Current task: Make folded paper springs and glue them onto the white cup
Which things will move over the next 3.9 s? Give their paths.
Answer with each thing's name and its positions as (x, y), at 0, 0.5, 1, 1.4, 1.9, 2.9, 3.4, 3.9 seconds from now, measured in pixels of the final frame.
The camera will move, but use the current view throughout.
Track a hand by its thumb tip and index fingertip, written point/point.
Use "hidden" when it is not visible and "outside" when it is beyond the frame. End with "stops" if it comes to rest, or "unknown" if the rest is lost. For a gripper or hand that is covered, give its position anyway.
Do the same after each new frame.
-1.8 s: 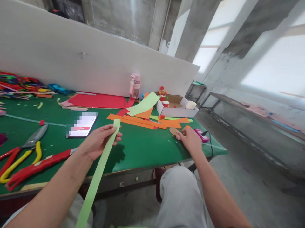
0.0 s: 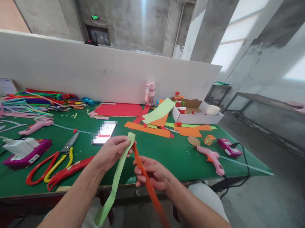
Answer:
light green paper strip: (117, 179) (114, 178) (119, 185) (118, 185) (129, 188) (131, 193) (132, 179) (148, 184)
orange paper strip: (150, 187) (177, 181) (179, 185) (178, 185) (177, 187) (186, 194) (163, 147) (171, 140)
left hand: (135, 142)/(134, 143) (141, 144)/(137, 146) (149, 153)/(145, 154) (149, 152)/(148, 152) (150, 152)/(147, 154) (149, 154)/(147, 156) (134, 138)/(131, 142) (147, 142)/(143, 147)
right hand: (139, 165)/(136, 162) (147, 147)/(148, 152) (145, 153)/(150, 157) (146, 151)/(149, 152) (146, 151)/(148, 152) (147, 151)/(148, 153) (135, 154)/(142, 150) (148, 141)/(144, 141)

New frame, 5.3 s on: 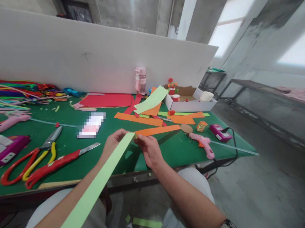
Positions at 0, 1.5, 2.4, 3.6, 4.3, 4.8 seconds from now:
light green paper strip: (101, 180) (117, 125) (118, 126) (97, 124) (75, 125) (100, 118)
orange paper strip: (158, 130) (150, 127) (150, 127) (150, 116) (117, 185) (120, 186)
left hand: (137, 139)/(131, 137) (136, 138)/(131, 141) (140, 140)/(135, 142) (136, 137)/(130, 140) (138, 137)/(135, 138) (137, 137)/(132, 144)
right hand: (136, 135)/(136, 137) (134, 140)/(135, 139) (137, 139)/(138, 137) (139, 145)/(128, 146) (138, 135)/(134, 134) (138, 136)/(136, 138)

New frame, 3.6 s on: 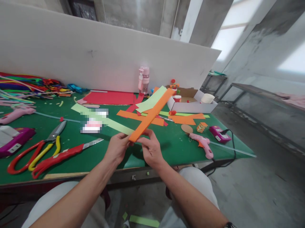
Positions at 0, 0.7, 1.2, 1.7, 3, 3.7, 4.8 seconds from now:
light green paper strip: (102, 120) (82, 119) (105, 113) (118, 113) (156, 167) (153, 162) (165, 121)
orange paper strip: (152, 115) (120, 178) (123, 179) (109, 173) (130, 145) (105, 185) (116, 105)
left hand: (139, 134)/(133, 137) (141, 134)/(138, 135) (140, 133)/(134, 140) (138, 136)/(134, 138) (130, 140)/(137, 139) (132, 151)/(133, 155) (143, 135)/(138, 137)
right hand: (142, 142)/(131, 142) (141, 132)/(137, 131) (140, 133)/(139, 135) (137, 136)/(136, 136) (139, 136)/(138, 138) (136, 149)/(135, 147) (141, 133)/(143, 139)

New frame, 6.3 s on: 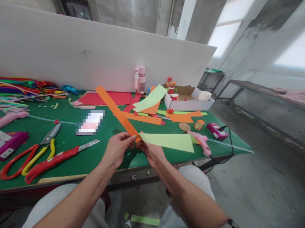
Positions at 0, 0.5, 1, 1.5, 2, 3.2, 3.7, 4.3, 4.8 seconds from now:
light green paper strip: (167, 141) (109, 178) (114, 171) (122, 140) (118, 149) (97, 153) (113, 162) (127, 171) (139, 163)
orange paper strip: (118, 113) (119, 117) (130, 125) (142, 116) (133, 116) (146, 168) (153, 165) (152, 137) (143, 127)
left hand: (140, 135)/(134, 140) (140, 137)/(134, 142) (141, 140)/(135, 143) (126, 141)/(125, 135) (136, 139)/(132, 138) (130, 137)/(137, 134) (135, 141)/(131, 147) (131, 138)/(127, 140) (133, 134)/(127, 136)
right hand: (140, 132)/(140, 136) (138, 134)/(139, 138) (142, 130)/(140, 139) (142, 134)/(142, 136) (133, 139)/(133, 141) (138, 138)/(137, 140) (134, 143)/(134, 145) (137, 140)/(135, 141) (135, 138)/(134, 136)

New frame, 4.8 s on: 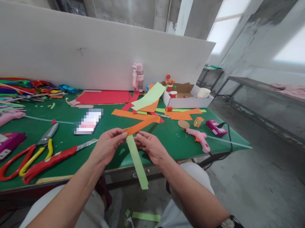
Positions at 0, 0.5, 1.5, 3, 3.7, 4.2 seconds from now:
light green paper strip: (137, 161) (144, 166) (138, 176) (118, 119) (125, 118) (138, 108)
orange paper strip: (142, 125) (158, 127) (160, 132) (157, 120) (102, 155) (108, 134)
left hand: (132, 133)/(126, 135) (137, 139)/(131, 139) (135, 137)/(138, 139) (136, 134)/(128, 139) (134, 140)/(132, 137) (136, 131)/(131, 133)
right hand: (133, 136)/(133, 134) (135, 136)/(135, 136) (139, 134)/(140, 133) (139, 135)/(137, 136) (136, 135)/(137, 137) (138, 133)/(140, 133)

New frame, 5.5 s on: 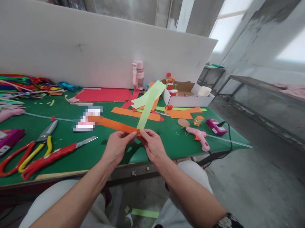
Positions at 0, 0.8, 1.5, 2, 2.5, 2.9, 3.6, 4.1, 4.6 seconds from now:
light green paper strip: (147, 108) (147, 108) (147, 109) (146, 110) (154, 118) (129, 158) (127, 158) (118, 149) (122, 145)
orange paper strip: (114, 125) (115, 125) (113, 125) (115, 125) (117, 126) (115, 126) (117, 126) (126, 113) (120, 113)
left hand: (140, 132)/(135, 136) (138, 131)/(136, 131) (138, 132)/(135, 135) (139, 133)/(136, 135) (140, 134)/(135, 136) (143, 136)/(138, 136) (140, 134)/(137, 134) (134, 137)/(128, 144) (134, 136)/(132, 137)
right hand: (139, 129)/(141, 131) (135, 133)/(138, 134) (136, 131)/(138, 134) (136, 131)/(140, 131) (140, 131)/(142, 131) (136, 131)/(138, 132) (138, 130)/(137, 132) (136, 133)/(136, 135) (134, 135)/(133, 137)

